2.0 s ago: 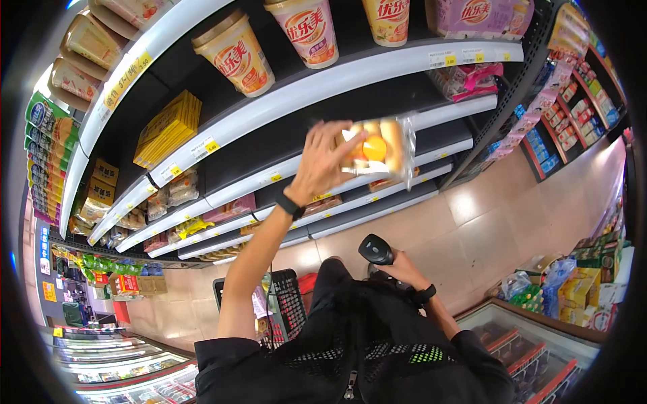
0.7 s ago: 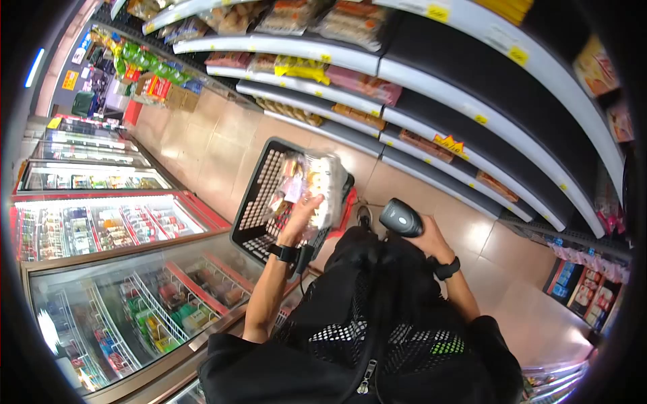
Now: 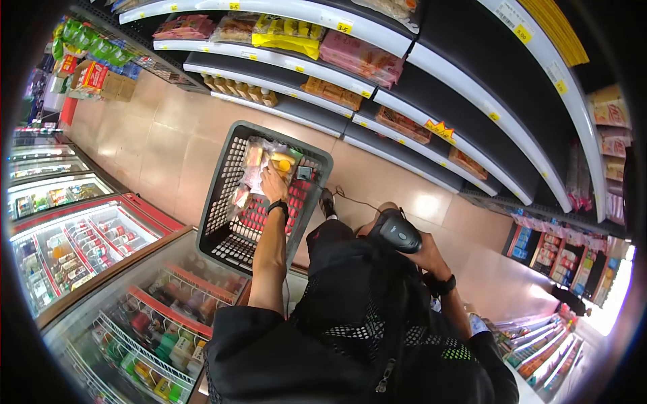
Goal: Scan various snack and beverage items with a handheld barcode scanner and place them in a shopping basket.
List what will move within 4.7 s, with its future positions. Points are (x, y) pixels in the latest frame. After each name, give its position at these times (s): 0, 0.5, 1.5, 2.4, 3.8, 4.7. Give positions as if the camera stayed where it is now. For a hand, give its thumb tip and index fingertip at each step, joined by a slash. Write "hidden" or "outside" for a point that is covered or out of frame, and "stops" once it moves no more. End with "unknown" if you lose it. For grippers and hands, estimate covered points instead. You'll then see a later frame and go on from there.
black handheld barcode scanner: (396, 231) (405, 224) (513, 247) (514, 252) (432, 243) (392, 255)
clear pack of yellow cakes: (281, 165) (289, 175) hidden hidden (291, 181) (291, 181)
pink custard pie bag: (584, 179) (584, 179) (584, 179) (580, 193) (295, 256) (281, 229)
left hand: (283, 177)/(270, 162) (280, 186)/(278, 188) (579, 219)/(572, 209) (586, 171)/(581, 171) (293, 279)/(269, 257) (282, 244)/(270, 224)
right hand: (397, 254)/(400, 231) (404, 238)/(409, 218) (507, 255)/(508, 249) (508, 259)/(508, 257) (429, 264)/(429, 243) (388, 274)/(393, 247)

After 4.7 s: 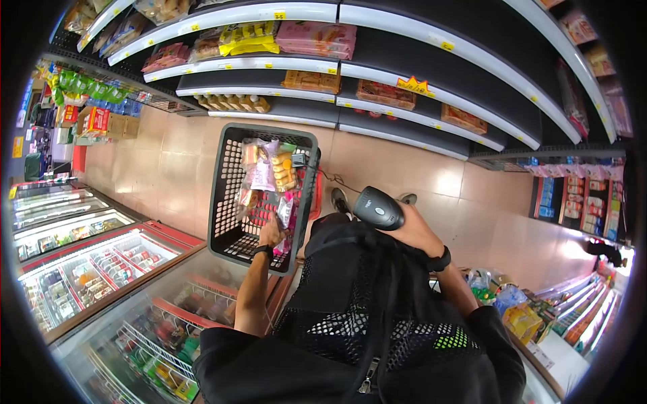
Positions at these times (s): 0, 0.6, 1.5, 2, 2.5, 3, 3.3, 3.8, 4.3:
black handheld barcode scanner: (378, 209) (377, 209) (503, 185) (538, 208) (533, 196) (527, 185) (527, 182) (417, 189) (347, 203)
pink custard pie bag: (572, 101) (572, 101) (572, 101) (578, 114) (558, 100) (542, 97) (492, 97) (280, 159) (251, 219)
left hand: (287, 232)/(273, 215) (286, 210)/(277, 205) (545, 110)/(540, 104) (579, 111)/(576, 111) (553, 89)/(552, 90) (543, 85)/(533, 89) (482, 99)/(474, 98) (261, 204)/(266, 184) (256, 245)/(239, 235)
right hand: (377, 229)/(378, 201) (379, 230)/(381, 201) (500, 202)/(504, 180) (533, 217)/(535, 209) (528, 207)/(530, 195) (523, 196)/(523, 190) (521, 195)/(519, 188) (425, 217)/(412, 197) (355, 227)/(345, 207)

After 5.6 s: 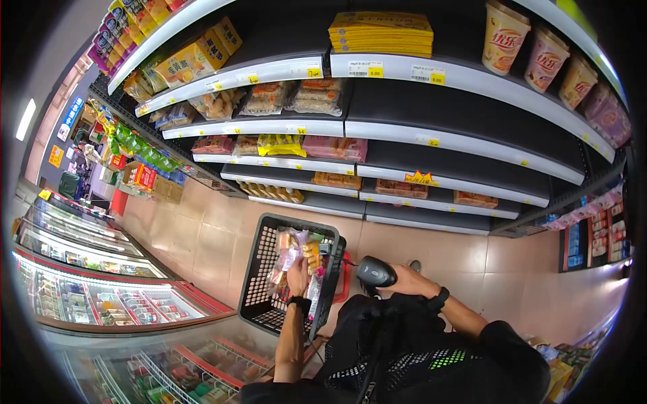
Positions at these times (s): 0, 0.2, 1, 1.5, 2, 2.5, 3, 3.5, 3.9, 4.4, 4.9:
black handheld barcode scanner: (375, 273) (395, 263) (459, 233) (448, 215) (474, 214) (488, 242) (438, 267) (396, 261) (416, 258) (436, 285) (424, 291)
clear bag of puffed rice snacks: (317, 96) (317, 96) (320, 100) (331, 98) (406, 177) (418, 204) (408, 222) (294, 250) (298, 266) (299, 262) (290, 262)
left hand: (307, 261)/(305, 259) (324, 200)/(317, 196) (341, 97)/(310, 82) (343, 90)/(320, 76) (407, 201)/(383, 165) (405, 226)/(410, 220) (389, 246)/(391, 229) (287, 265)/(290, 257) (303, 286)/(293, 267) (310, 273)/(291, 254) (290, 270)/(283, 268)
right hand: (380, 291)/(376, 270) (397, 281)/(395, 262) (455, 249)/(456, 240) (446, 232)/(446, 220) (469, 229)/(468, 223) (483, 253)/(478, 253) (423, 282)/(425, 276) (388, 279)/(391, 272) (410, 268)/(413, 268) (429, 295)/(434, 294) (418, 302)/(424, 298)

